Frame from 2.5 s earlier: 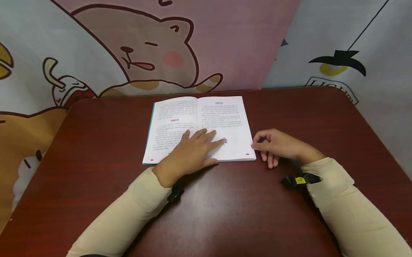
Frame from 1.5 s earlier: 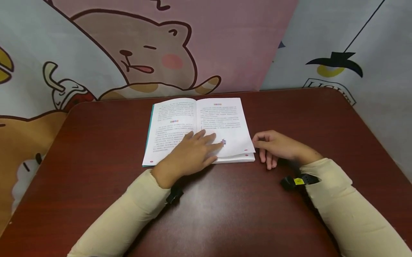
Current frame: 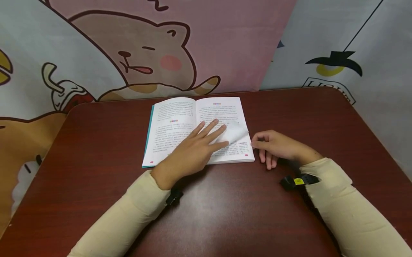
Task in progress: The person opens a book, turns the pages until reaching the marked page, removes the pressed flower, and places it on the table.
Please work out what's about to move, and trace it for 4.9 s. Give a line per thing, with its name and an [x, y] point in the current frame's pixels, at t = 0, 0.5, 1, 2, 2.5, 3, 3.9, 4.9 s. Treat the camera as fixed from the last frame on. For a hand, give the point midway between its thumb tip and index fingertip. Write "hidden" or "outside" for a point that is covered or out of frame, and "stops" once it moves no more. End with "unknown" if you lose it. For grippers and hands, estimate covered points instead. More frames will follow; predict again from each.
left hand: [224, 146] [224, 147] [222, 144] [220, 139] [219, 138] [218, 140] [217, 145] [226, 153]

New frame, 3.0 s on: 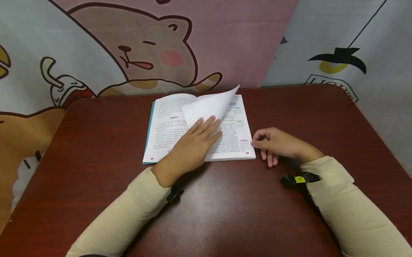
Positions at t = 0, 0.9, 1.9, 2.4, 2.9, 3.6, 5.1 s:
left hand: [219, 137] [218, 143] [227, 151] stops

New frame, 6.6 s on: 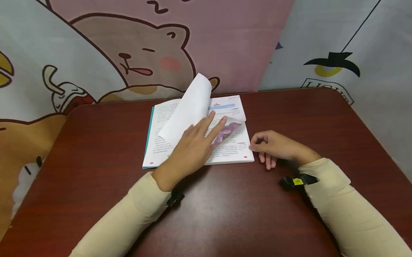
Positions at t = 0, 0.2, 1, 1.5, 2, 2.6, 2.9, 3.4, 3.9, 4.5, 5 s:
left hand: [224, 132] [225, 133] [219, 133] [215, 134] [211, 141] [212, 142] [212, 142] [224, 151] stops

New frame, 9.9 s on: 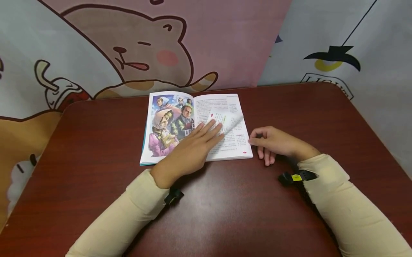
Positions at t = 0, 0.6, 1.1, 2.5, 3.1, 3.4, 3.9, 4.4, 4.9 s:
left hand: [219, 141] [222, 144] [220, 139] [216, 140] [215, 140] [213, 139] [209, 137] stops

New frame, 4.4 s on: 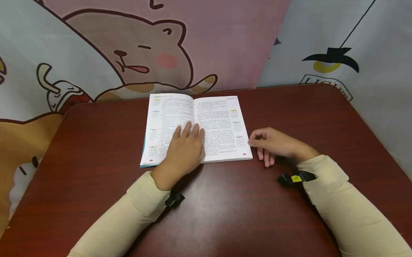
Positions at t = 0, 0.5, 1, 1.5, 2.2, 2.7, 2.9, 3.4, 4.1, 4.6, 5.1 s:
left hand: [207, 137] [208, 138] [209, 138] [221, 147] [222, 147] [224, 150] [225, 152] [223, 151] [225, 139] [222, 140] [219, 140]

